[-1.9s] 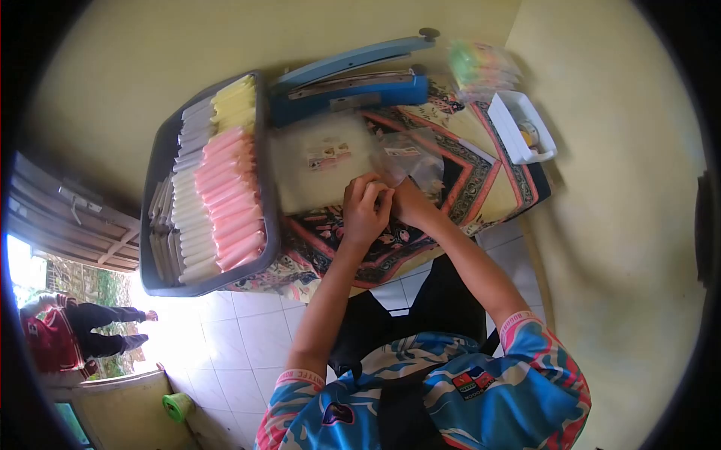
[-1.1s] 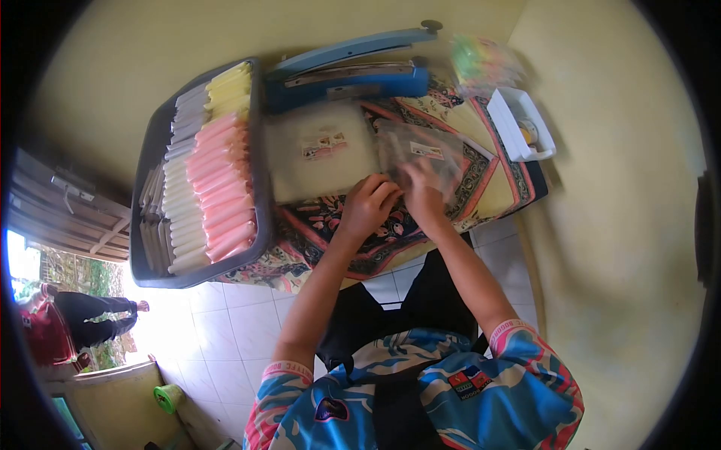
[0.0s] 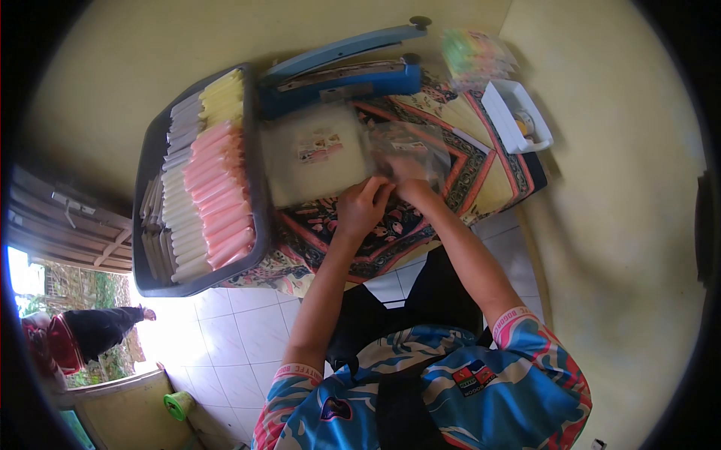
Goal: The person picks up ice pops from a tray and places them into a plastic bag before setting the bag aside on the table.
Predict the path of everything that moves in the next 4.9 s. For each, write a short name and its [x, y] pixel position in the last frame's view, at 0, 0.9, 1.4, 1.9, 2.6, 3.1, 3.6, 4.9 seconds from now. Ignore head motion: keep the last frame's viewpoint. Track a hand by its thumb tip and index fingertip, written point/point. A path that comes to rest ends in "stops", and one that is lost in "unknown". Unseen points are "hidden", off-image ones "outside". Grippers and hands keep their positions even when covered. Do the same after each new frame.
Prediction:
grey-lilac ice pop: [471, 141] [471, 141] [469, 138] [456, 204] [388, 163] hidden hidden hidden
right hand: [374, 176]/[374, 155] [388, 196]/[385, 183] [456, 134]/[459, 124] [478, 206]/[480, 196] [389, 190]/[392, 175] [387, 183]/[385, 162] [387, 179]/[379, 156] [384, 179]/[382, 156]

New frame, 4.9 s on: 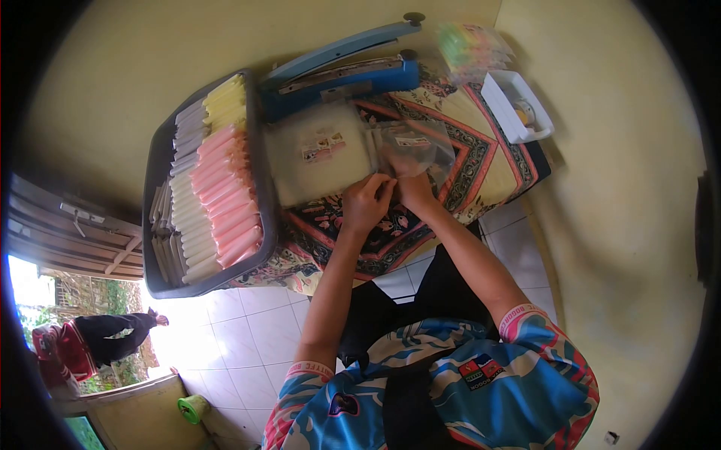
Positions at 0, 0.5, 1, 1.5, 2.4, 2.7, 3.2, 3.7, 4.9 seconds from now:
clear plastic bag with label: [412, 151] [412, 152] [407, 151] [380, 143] [376, 153] [379, 155] [400, 151] [406, 155] [427, 151]
bunch of cream ice pops: hidden hidden hidden hidden hidden hidden hidden [181, 273] [452, 241]
left hand: [391, 180]/[386, 181] [392, 180]/[387, 181] [394, 183]/[388, 181] [391, 191]/[390, 182] [386, 196]/[383, 177] [386, 208]/[385, 197] [395, 188]/[392, 185] [397, 186]/[393, 181] [411, 174]/[425, 155]
right hand: [388, 174]/[384, 152] [386, 174]/[381, 149] [423, 206]/[422, 189] [284, 232]/[267, 219] [198, 269]/[196, 264] [186, 280]/[191, 276] [189, 279]/[192, 278] [175, 265]/[178, 262] [466, 229]/[465, 223]

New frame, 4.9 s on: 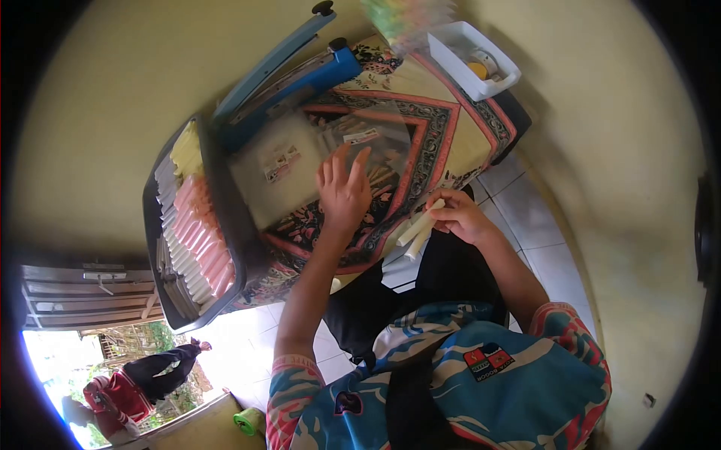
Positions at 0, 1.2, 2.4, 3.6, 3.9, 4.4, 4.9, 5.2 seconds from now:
clear plastic bag with label: [367, 144] [362, 141] [355, 138] [359, 136] [349, 137] stops
bunch of cream ice pops: [419, 229] [355, 147] [341, 143] [334, 143] [332, 143] [334, 143] [331, 143] [316, 146]
left hand: [359, 171]/[364, 149] [364, 157]/[360, 154] [364, 170]/[359, 166] unknown
right hand: [432, 214]/[431, 208] [370, 183]/[367, 166] [365, 186]/[368, 181] [356, 176]/[344, 151] [354, 178]/[346, 152] [361, 183]/[354, 161] [357, 183]/[354, 165] [368, 182]/[367, 168]

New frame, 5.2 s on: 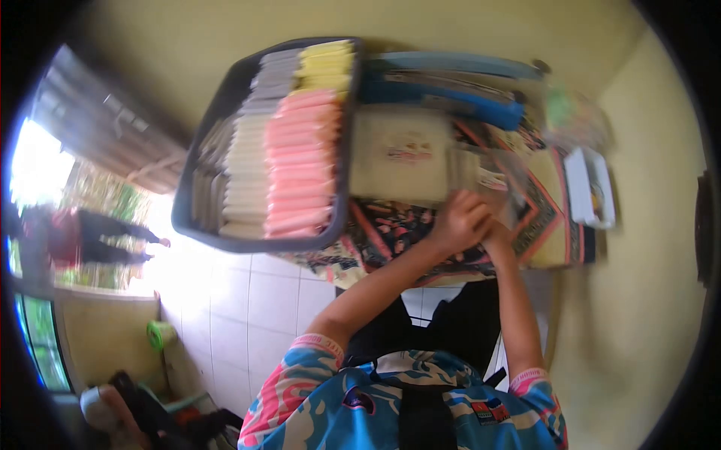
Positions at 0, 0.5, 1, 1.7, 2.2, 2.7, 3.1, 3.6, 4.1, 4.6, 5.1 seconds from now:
clear plastic bag with label: [490, 180] [489, 183] [491, 175] [477, 176] [482, 177] [509, 190] [497, 189] stops
bunch of cream ice pops: [470, 169] [468, 171] [465, 170] [461, 170] [464, 171] [474, 173] [482, 174] stops
pink ice pop: hidden hidden hidden hidden hidden [393, 179] [559, 216] [564, 196] [566, 199] [550, 199] [561, 206]
pink ice pop: hidden hidden hidden hidden hidden [375, 177] [550, 205] [551, 178] [540, 195] stops
right hand: [468, 223]/[471, 210] [483, 232]/[480, 218] [375, 182]/[360, 172] [281, 193]/[274, 190] [269, 227]/[275, 210] [393, 161]/[375, 131] [556, 188]/[554, 180] [560, 176]/[560, 168] [561, 191]/[562, 184] [555, 213]/[558, 209] [568, 222]/[572, 217]

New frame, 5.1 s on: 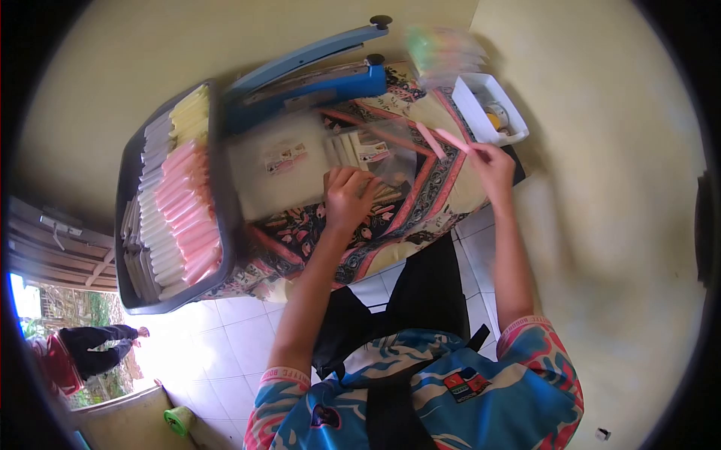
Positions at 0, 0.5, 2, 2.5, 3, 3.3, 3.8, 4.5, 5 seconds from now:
pink ice pop: [454, 141] [390, 208] [360, 149] [356, 146] stops
pink ice pop: [430, 139] [430, 139] [430, 139] [430, 139] [430, 139] [430, 139] [431, 140] [455, 150] [397, 209]
right hand: [470, 152]/[472, 145] [400, 231]/[404, 226] [373, 183]/[371, 182] [372, 176]/[367, 148] [372, 186]/[370, 160] [374, 190]/[370, 171] [438, 157]/[442, 149] [453, 144]/[459, 134] [404, 224]/[404, 220]

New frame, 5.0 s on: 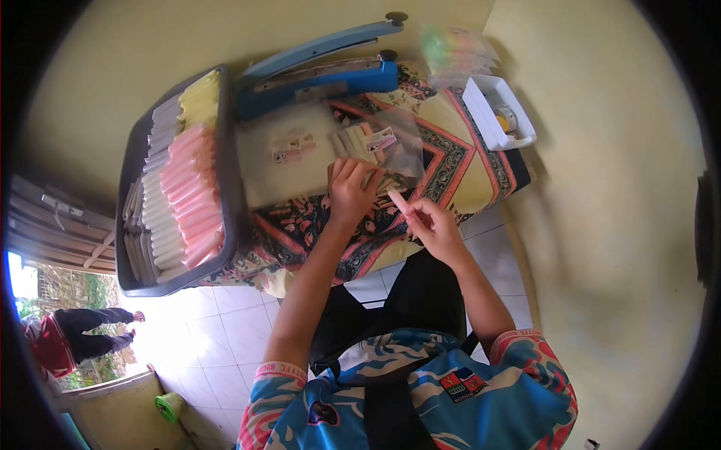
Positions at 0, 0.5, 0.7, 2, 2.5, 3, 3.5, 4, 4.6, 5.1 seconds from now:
clear plastic bag with label: [380, 144] [381, 140] [377, 138] [379, 140] [377, 137] [374, 137] [372, 138] [372, 139] [368, 139] [357, 145]
pink ice pop: [368, 135] [368, 136] [366, 134] [364, 135] [362, 132] [359, 133] [357, 132] [350, 135] hidden hidden
pink ice pop: [402, 205] [383, 156] [382, 150] hidden hidden [371, 130] [368, 129] [367, 129] hidden hidden
right hand: [408, 220]/[409, 215] [389, 194]/[386, 170] [381, 179]/[380, 159] [392, 172]/[392, 140] [383, 161]/[381, 136] [386, 154]/[380, 127] [380, 157]/[371, 127] [383, 157]/[376, 135] [382, 152]/[376, 136] [387, 184]/[381, 165]

